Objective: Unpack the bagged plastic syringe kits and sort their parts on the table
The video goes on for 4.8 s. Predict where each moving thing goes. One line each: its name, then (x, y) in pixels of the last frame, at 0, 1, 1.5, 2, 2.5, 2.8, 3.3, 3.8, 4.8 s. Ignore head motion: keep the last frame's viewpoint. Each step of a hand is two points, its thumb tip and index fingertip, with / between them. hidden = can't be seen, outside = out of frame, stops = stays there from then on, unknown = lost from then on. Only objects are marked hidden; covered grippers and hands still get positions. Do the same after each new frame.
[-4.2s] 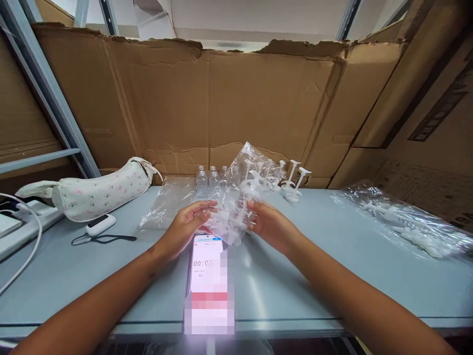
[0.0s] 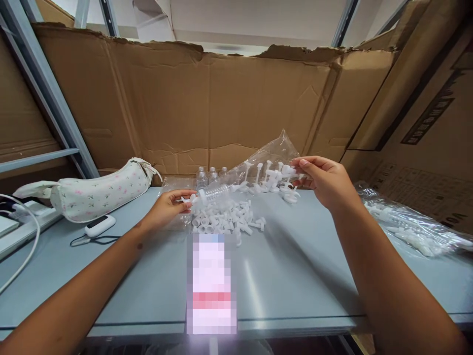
clear plastic bag: (251, 176) (293, 138) (258, 160) (258, 237) (249, 261) (247, 261) (243, 251) (242, 239) (223, 189)
clear ribbed syringe barrel: (214, 194) (218, 197) (233, 205) hidden hidden hidden hidden hidden hidden
left hand: (196, 204)/(197, 194) (200, 207)/(200, 198) (207, 213)/(221, 207) (201, 206)/(215, 198) (229, 215)/(228, 192) (217, 207)/(210, 180) (207, 206)/(209, 187) (217, 220)/(224, 203) (220, 228)/(221, 201)
right hand: (298, 160)/(296, 164) (353, 129)/(344, 129) (299, 167)/(301, 167) (270, 188)/(267, 184) (246, 201)/(239, 197) (246, 212)/(236, 190) (245, 215)/(237, 194) (253, 209)/(246, 185) (251, 216)/(243, 189)

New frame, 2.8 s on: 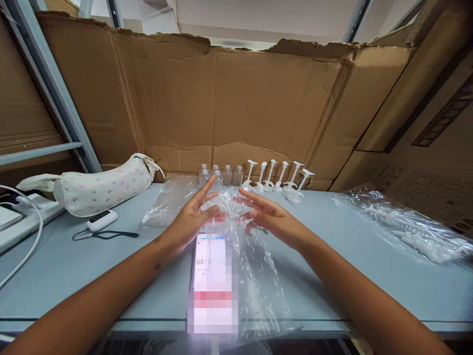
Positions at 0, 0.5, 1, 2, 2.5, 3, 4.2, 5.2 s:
clear plastic bag: (251, 261) (247, 251) (246, 239) (227, 187) (193, 160) (171, 198) stops
left hand: (221, 205)/(213, 178) (210, 204)/(212, 184) (220, 218)/(227, 202) (223, 227)/(224, 200) (188, 195)/(182, 166) (160, 206)/(160, 186) (221, 218)/(220, 211) (215, 212)/(215, 210)
right hand: (250, 211)/(240, 188) (249, 214)/(240, 192) (258, 208)/(250, 183) (255, 216)/(247, 187) (257, 209)/(250, 187) (249, 209)/(236, 194) (251, 205)/(246, 189) (282, 180)/(266, 187)

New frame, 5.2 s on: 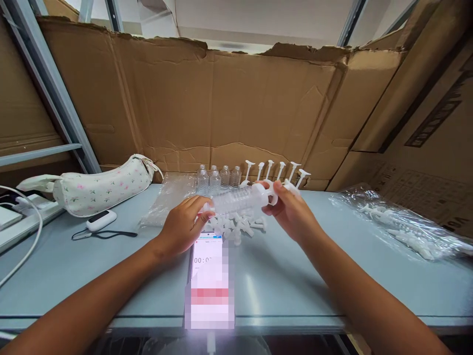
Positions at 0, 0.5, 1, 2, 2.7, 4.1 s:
clear ribbed syringe barrel: (232, 202) (228, 203) (228, 205) (233, 214) stops
white syringe plunger with cap: (266, 195) (290, 194) (286, 194) stops
left hand: (212, 211)/(212, 209) (211, 211)/(209, 211) (212, 213)/(208, 212) (213, 204)/(213, 217) (211, 206)/(195, 225) (211, 205)/(203, 230)
right hand: (277, 180)/(262, 187) (288, 189)/(289, 197) (283, 184)/(280, 191) (242, 225)/(236, 205) (243, 223)/(237, 208) (254, 214)/(237, 204)

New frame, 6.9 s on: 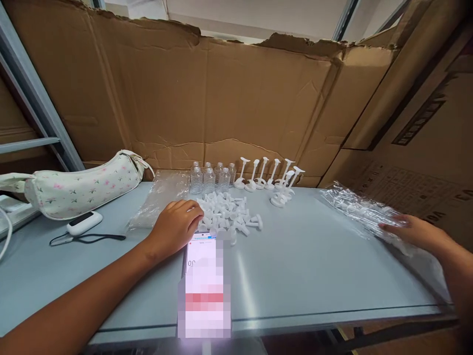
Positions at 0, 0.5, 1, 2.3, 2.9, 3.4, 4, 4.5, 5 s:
clear plastic bag: hidden (351, 244) (330, 233) (234, 201) (230, 179) (242, 171) (250, 161) (259, 155) (318, 140)
clear ribbed syringe barrel: hidden (358, 244) (334, 231) (230, 197) (217, 181) (206, 187) (204, 193) (207, 196) (222, 197)
white syringe plunger with cap: hidden (328, 233) (301, 224) hidden (245, 168) (232, 177) hidden hidden hidden
bunch of white nozzle tips: hidden (388, 275) (365, 257) hidden (260, 188) (268, 180) (279, 165) hidden hidden
left hand: (199, 216)/(201, 219) (203, 218)/(204, 221) (217, 227)/(222, 229) (210, 212)/(210, 209) (205, 199)/(199, 194) (191, 201)/(188, 198) (184, 205)/(186, 203) (184, 204)/(187, 201) (201, 210)/(199, 208)

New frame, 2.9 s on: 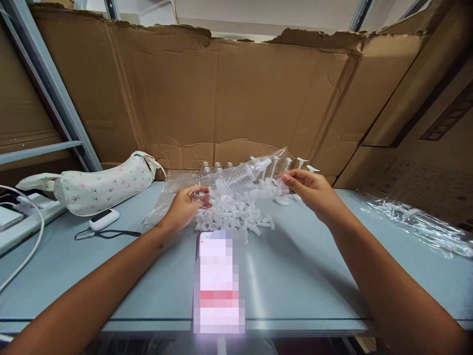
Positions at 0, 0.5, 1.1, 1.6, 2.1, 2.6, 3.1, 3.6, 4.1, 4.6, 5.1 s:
clear plastic bag: (242, 177) (255, 170) (261, 160) (272, 153) (338, 136) (363, 125) (292, 142) (261, 165) (226, 231) (221, 258) (237, 254)
clear ribbed syringe barrel: (231, 179) (220, 185) (217, 192) (220, 195) (237, 195) (240, 202) (268, 242) stops
white syringe plunger with cap: (259, 167) (245, 175) hidden hidden hidden hidden (234, 238) stops
bunch of white nozzle tips: (272, 187) (280, 179) (292, 163) hidden hidden hidden hidden hidden hidden hidden hidden
left hand: (217, 198)/(211, 193) (203, 199)/(200, 197) (196, 204)/(198, 202) (196, 203)/(198, 200) (213, 208)/(211, 206) (209, 209)/(207, 208) (224, 233)/(228, 235) (224, 226)/(225, 225) (206, 186)/(214, 184) (227, 215)/(229, 185) (223, 211)/(221, 184)
right hand: (283, 174)/(279, 176) (296, 153)/(291, 157) (303, 143)/(295, 147) (318, 137)/(312, 142) (399, 123)/(396, 132) (440, 121)/(432, 129) (359, 148)/(357, 151) (318, 162)/(314, 164) (273, 188)/(269, 188) (255, 199)/(248, 192) (260, 203)/(256, 186)

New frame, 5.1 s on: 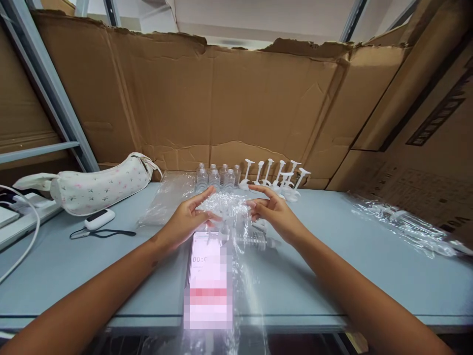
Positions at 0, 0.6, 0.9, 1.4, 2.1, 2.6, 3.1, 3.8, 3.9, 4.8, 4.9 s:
clear plastic bag: (225, 251) (225, 202) (233, 188) (235, 184) (228, 181) (228, 176) (171, 170) (168, 197) stops
clear ribbed syringe barrel: (251, 240) (251, 240) (251, 240) (251, 240) (251, 240) (251, 240) (246, 238) (255, 201) (244, 201) (236, 206) (234, 202)
white syringe plunger with cap: (224, 237) (224, 237) (224, 237) (224, 237) (224, 237) (224, 237) (224, 237) (279, 181) (284, 192) (264, 203) (264, 196)
left hand: (215, 211)/(214, 185) (216, 216)/(223, 202) (221, 227)/(230, 207) (220, 218)/(227, 211) (216, 209)/(220, 201) (215, 212)/(212, 188) (152, 191)/(151, 169) (213, 217)/(214, 202) (225, 226)/(224, 206) (215, 215)/(211, 213) (215, 214)/(211, 213)
right hand: (250, 203)/(248, 188) (248, 213)/(238, 200) (253, 204)/(244, 195) (253, 217)/(243, 192) (245, 216)/(238, 209) (243, 216)/(241, 202) (239, 254)/(232, 226) (262, 207)/(259, 189) (259, 209)/(255, 191) (268, 194)/(259, 198) (272, 191)/(264, 196)

